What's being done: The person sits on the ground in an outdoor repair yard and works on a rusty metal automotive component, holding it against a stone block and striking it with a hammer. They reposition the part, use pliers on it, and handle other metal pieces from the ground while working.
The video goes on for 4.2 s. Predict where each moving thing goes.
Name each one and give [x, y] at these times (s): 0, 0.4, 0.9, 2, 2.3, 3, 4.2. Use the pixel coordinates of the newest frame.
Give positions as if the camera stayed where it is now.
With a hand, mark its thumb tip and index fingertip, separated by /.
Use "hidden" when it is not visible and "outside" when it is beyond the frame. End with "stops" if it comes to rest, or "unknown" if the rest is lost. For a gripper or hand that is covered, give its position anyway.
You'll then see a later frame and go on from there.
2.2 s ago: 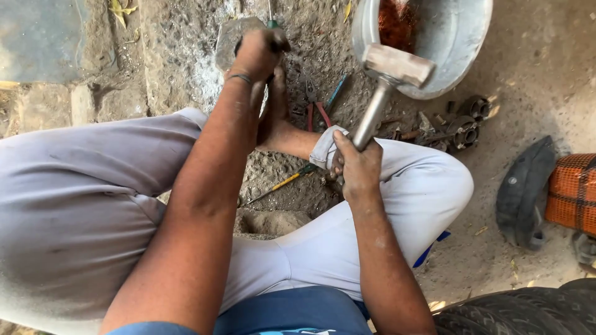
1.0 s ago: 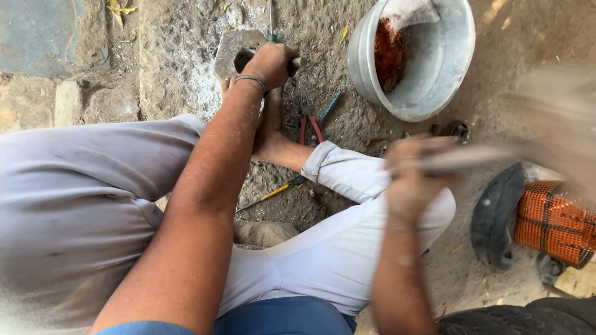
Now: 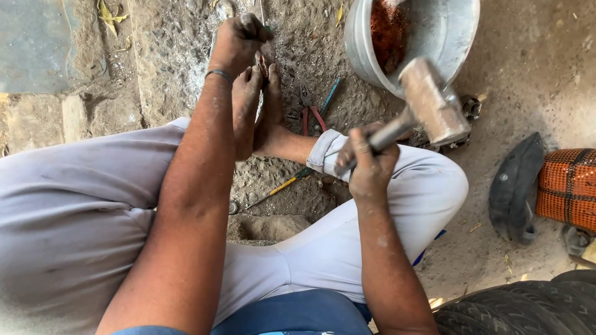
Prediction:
steel sledge hammer: [408, 121] [398, 119] hidden [358, 96] [361, 96] [366, 99] hidden
steel chisel rod: [250, 24] [264, 37] [283, 51] [258, 34] [279, 57] [282, 59] [293, 77]
left hand: [264, 34]/[266, 35] [268, 48]/[274, 47] [281, 54]/[287, 50] [272, 52]/[271, 47] [281, 70]/[283, 67] [281, 71]/[285, 65] [286, 77]/[295, 73]
right hand: [355, 136]/[358, 145] [354, 133]/[357, 144] [470, 93]/[471, 98] [323, 130]/[328, 145] [327, 130]/[331, 139] [331, 131]/[334, 135] [569, 149]/[580, 145]

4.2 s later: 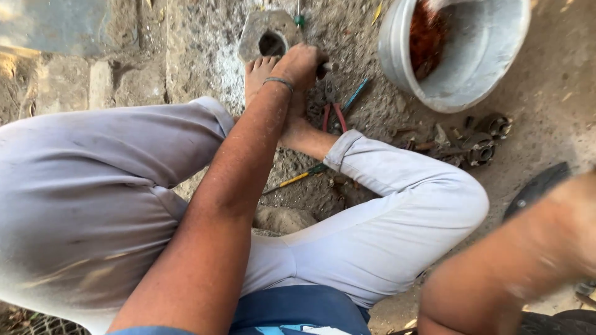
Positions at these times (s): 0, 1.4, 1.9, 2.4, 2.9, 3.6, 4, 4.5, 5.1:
steel sledge hammer: hidden hidden [417, 68] [420, 113] [407, 125] [429, 128] [550, 195] [374, 97] [347, 91]
steel chisel rod: [323, 69] [294, 48] [293, 39] [283, 4] [265, 16] [317, 57] [324, 61] [301, 57] [298, 50]
left hand: [317, 68]/[326, 65] [299, 61]/[297, 36] [304, 37]/[297, 28] [286, 12]/[286, 3] [284, 24]/[280, 24] [304, 61]/[312, 57] [308, 64]/[313, 58] [307, 78]/[307, 60] [304, 49]/[305, 40]
right hand: outside [353, 85]/[354, 91] [369, 87]/[367, 96] [390, 118]/[385, 115] [378, 124]/[368, 143] [383, 132]/[384, 140] [502, 136]/[476, 136] [341, 116]/[347, 124] [336, 101]/[336, 99]

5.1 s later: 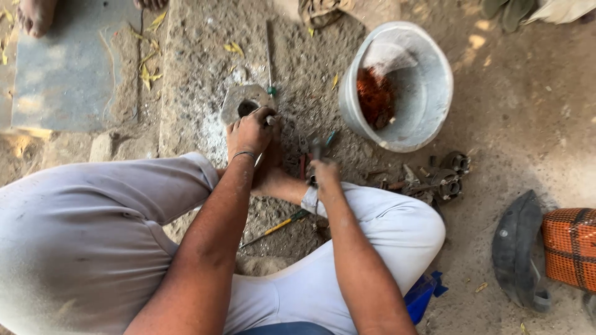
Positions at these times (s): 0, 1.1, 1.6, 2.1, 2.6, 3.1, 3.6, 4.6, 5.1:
steel sledge hammer: [317, 151] [298, 150] stops
steel chisel rod: [269, 121] [321, 143] [316, 144] [312, 142] [315, 142] [311, 149] [309, 150] [306, 145] [302, 135]
left hand: [275, 120]/[275, 113] [217, 67]/[243, 69] unknown
right hand: [310, 160]/[310, 159] [306, 155]/[309, 161] [301, 157]/[305, 162] [297, 153]/[301, 159] [302, 155]/[305, 157] [299, 161]/[308, 162] [299, 161]/[311, 160] [297, 160]/[301, 163] [295, 149]/[297, 143]

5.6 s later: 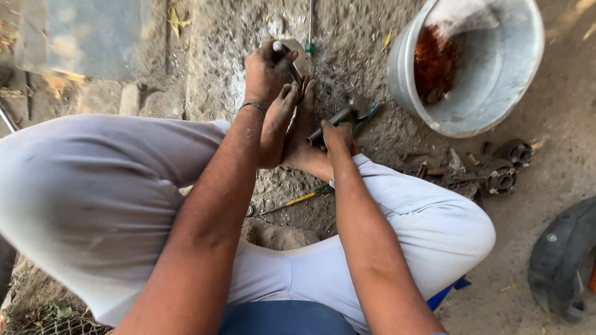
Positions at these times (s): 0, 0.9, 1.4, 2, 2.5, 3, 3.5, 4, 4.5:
steel sledge hammer: [339, 118] [454, 45] [326, 95] [319, 92] [378, 115] [417, 114] [337, 108] [372, 125] [375, 125]
steel chisel rod: [287, 61] [314, 67] [307, 68] [319, 70] [292, 47] [322, 76] [320, 79] [291, 51] [302, 53]
left hand: [295, 51]/[285, 53] [320, 76]/[313, 68] [315, 75]/[317, 66] [325, 75]/[320, 66] [303, 48]/[295, 49] [325, 85]/[320, 76] [320, 90]/[319, 74] [303, 58]/[294, 54] [311, 62]/[311, 55]
right hand: [321, 116]/[338, 124] [435, 79]/[397, 89] [324, 122]/[327, 135] [328, 108]/[336, 120] [362, 142]/[354, 160] [390, 149]/[380, 162] [337, 135]/[343, 145] [351, 153]/[347, 170] [353, 153]/[349, 169]

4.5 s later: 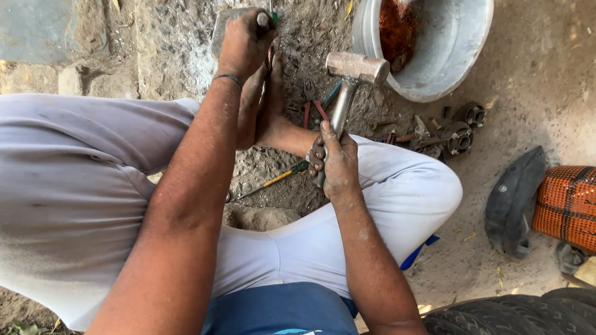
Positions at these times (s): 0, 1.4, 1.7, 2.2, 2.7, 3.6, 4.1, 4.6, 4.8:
steel sledge hammer: [347, 91] outside [445, 58] [342, 71] [330, 80] [327, 75] [322, 76] stops
steel chisel rod: [264, 22] [277, 33] [278, 35] [254, 16] [209, 2] [271, 52] [243, 1] [279, 28] [280, 34]
left hand: [274, 33]/[272, 24] [285, 39]/[279, 31] [285, 44]/[280, 36] [270, 20]/[267, 17] [229, 2]/[219, 8] [279, 58]/[270, 56] [261, 8]/[256, 3] [286, 34]/[285, 25] [287, 43]/[285, 28]
right hand: [327, 123]/[323, 141] [355, 70]/[361, 82] [359, 57]/[355, 65] [323, 115]/[327, 121] [313, 110]/[318, 120] [308, 106]/[313, 116] [305, 109]/[311, 118] stops

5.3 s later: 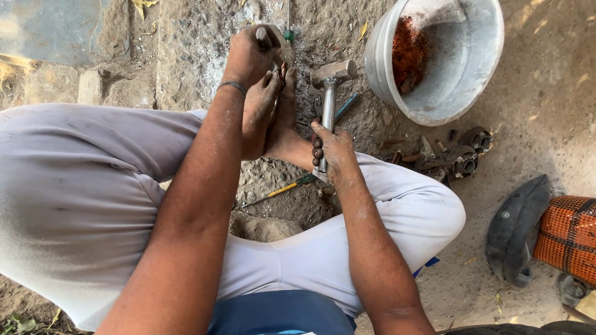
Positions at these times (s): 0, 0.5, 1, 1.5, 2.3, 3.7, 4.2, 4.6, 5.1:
steel sledge hammer: [330, 94] [336, 84] [355, 47] [325, 87] [299, 98] stops
steel chisel rod: [264, 39] [267, 43] [275, 47] [265, 51] [263, 55] [266, 64] [283, 53] [282, 55] [291, 51]
lump of copper scrap: [407, 86] [407, 86] [407, 86] [407, 86] [401, 96] outside outside hidden hidden
left hand: [277, 47]/[276, 42] [279, 54]/[274, 47] [285, 59]/[281, 51] [279, 59]/[279, 55] [272, 60]/[272, 55] [280, 63]/[282, 59] [291, 60]/[291, 49] [289, 64]/[287, 50] [297, 60]/[299, 48]
right hand: [313, 125]/[315, 127] [317, 121]/[322, 129] [325, 77]/[326, 88] [312, 115]/[319, 121] [399, 103]/[402, 98] [592, 95]/outside outside outside [508, 93]/[488, 83]

